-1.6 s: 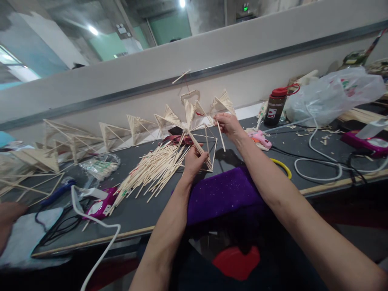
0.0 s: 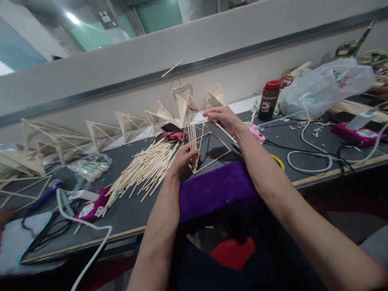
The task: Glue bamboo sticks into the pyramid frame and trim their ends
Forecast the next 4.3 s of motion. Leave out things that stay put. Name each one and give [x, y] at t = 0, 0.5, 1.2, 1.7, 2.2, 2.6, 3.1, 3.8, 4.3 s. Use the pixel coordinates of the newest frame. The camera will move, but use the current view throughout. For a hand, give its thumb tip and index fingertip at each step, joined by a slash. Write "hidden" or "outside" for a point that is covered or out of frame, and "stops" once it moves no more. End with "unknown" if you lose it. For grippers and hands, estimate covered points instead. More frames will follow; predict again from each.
single bamboo stick: [224, 132] [225, 129] [223, 129] [223, 129] [224, 129] [224, 128] [215, 121] [207, 121] [208, 130]
left hand: [199, 151]/[200, 144] [174, 149]/[175, 139] [178, 148]/[177, 139] [186, 147]/[187, 145] [188, 147]/[188, 146] [192, 146]/[192, 149] [198, 157]/[199, 156] [198, 152]/[201, 149] [192, 157]/[196, 153]
right hand: [206, 116]/[203, 116] [208, 112]/[206, 113] [208, 114]/[206, 115] [210, 111]/[208, 112] [209, 112]/[208, 113] [209, 111]/[208, 113] [215, 108]/[216, 106] [205, 105]/[207, 102] [210, 107]/[209, 107]

